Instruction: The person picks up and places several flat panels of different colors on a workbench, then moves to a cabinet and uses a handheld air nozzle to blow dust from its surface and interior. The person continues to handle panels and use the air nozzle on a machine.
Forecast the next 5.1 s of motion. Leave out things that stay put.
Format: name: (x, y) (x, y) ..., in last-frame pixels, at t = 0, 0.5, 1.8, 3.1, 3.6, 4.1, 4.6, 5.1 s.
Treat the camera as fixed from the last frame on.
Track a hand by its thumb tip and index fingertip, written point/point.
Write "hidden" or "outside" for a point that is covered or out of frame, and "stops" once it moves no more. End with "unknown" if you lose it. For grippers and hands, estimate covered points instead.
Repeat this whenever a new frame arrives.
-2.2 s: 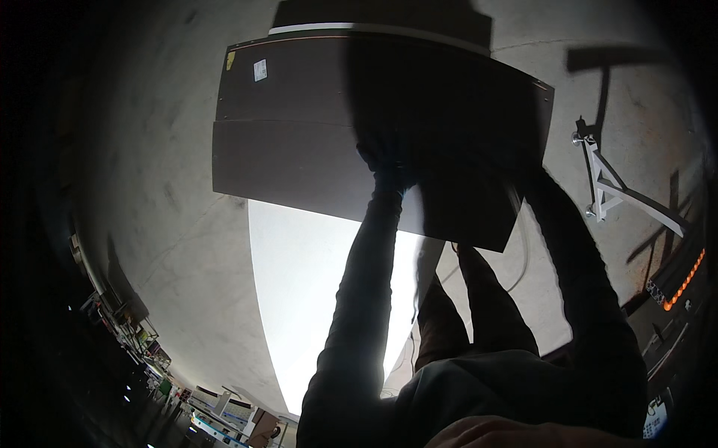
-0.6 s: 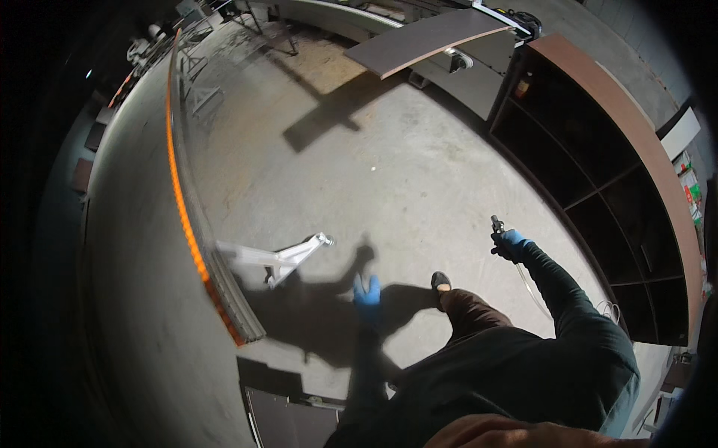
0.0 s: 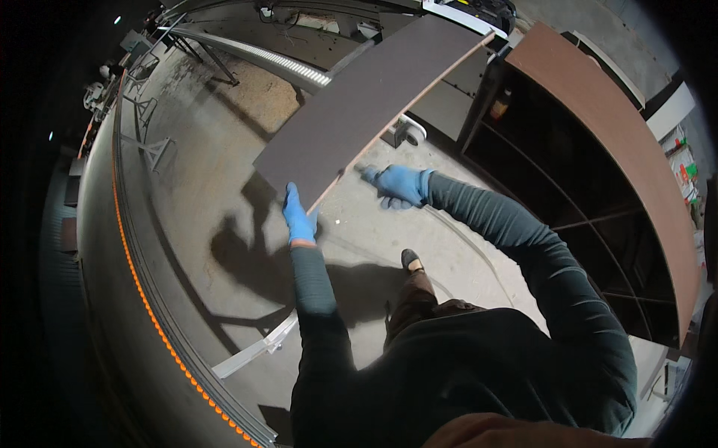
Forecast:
air nozzle with hose: (369, 175) (467, 87) hidden outside (405, 444) outside outside (410, 408)
dark gray rectangular panel: (359, 106) (386, 83) (376, 352) outside outside outside outside outside
left hand: (289, 183)/(296, 179) (281, 204)/(288, 210) (414, 389)/(416, 390) outside outside outside outside outside
right hand: (364, 167)/(380, 194) (471, 87)/(481, 100) (474, 208)/(467, 199) outside outside/(404, 444) outside outside (411, 420)/(414, 405)

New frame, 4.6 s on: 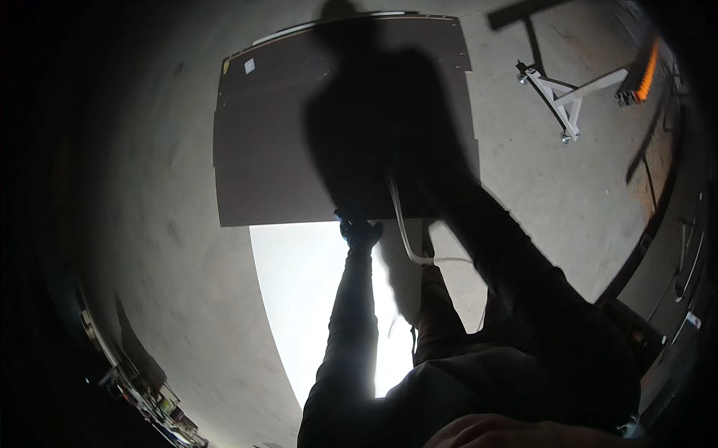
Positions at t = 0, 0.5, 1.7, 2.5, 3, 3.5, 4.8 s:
air nozzle with hose: (384, 148) (560, 274) (457, 117) (510, 59) (625, 296) (655, 358) (684, 306)
left hand: (381, 223)/(349, 202) (398, 240)/(393, 220) (397, 160)/(378, 125) (398, 154)/(385, 131) (534, 207)/(535, 199) (611, 242)/(608, 240) (641, 235)/(637, 234)
right hand: (362, 149)/(370, 135) (553, 277)/(550, 274) (443, 114)/(441, 127) (496, 71)/(500, 80) (624, 296)/(618, 294) (659, 359)/(659, 349) (685, 307)/(684, 306)

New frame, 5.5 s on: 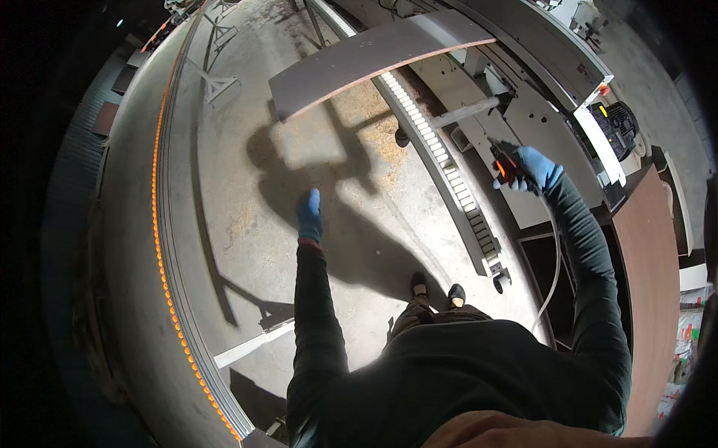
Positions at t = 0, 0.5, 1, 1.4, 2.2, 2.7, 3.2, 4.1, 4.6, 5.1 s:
air nozzle with hose: (504, 164) (458, 94) (475, 123) (544, 154) (631, 271) (657, 282) hidden hidden hidden hidden
dark gray rectangular panel: (379, 54) (380, 83) (411, 117) (505, 153) (553, 206) (556, 203) (589, 250) (553, 387) outside outside
left hand: (315, 191)/(316, 191) (283, 157)/(293, 156) (303, 201)/(314, 191) (371, 226)/(392, 210) (415, 279)/(425, 268) (431, 266)/(436, 291) (466, 302)/(473, 294) (498, 406)/(497, 401) outside outside
right hand: (506, 147)/(499, 162) (448, 94)/(445, 99) (466, 136)/(467, 138) (540, 164)/(543, 169) (637, 272)/(632, 278) (661, 278)/(661, 281) (664, 278)/(673, 280) (610, 282)/(602, 275) (505, 398)/(497, 401) outside

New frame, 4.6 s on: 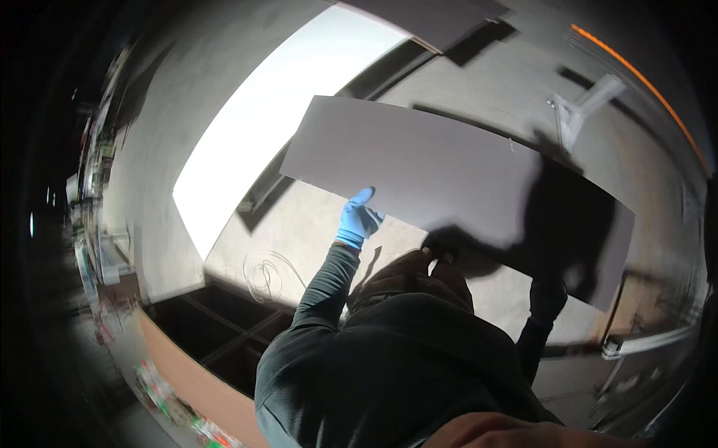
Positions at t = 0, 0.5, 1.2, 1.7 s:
dark gray rectangular panel: (466, 185) (272, 144) (255, 157) (266, 146)
left hand: (369, 193)/(372, 183) (237, 199)/(238, 195) (233, 209)/(235, 214) (255, 135)/(243, 145)
right hand: (539, 274)/(548, 265) (325, 133)/(323, 130) (285, 136)/(285, 138) (346, 67)/(354, 68)

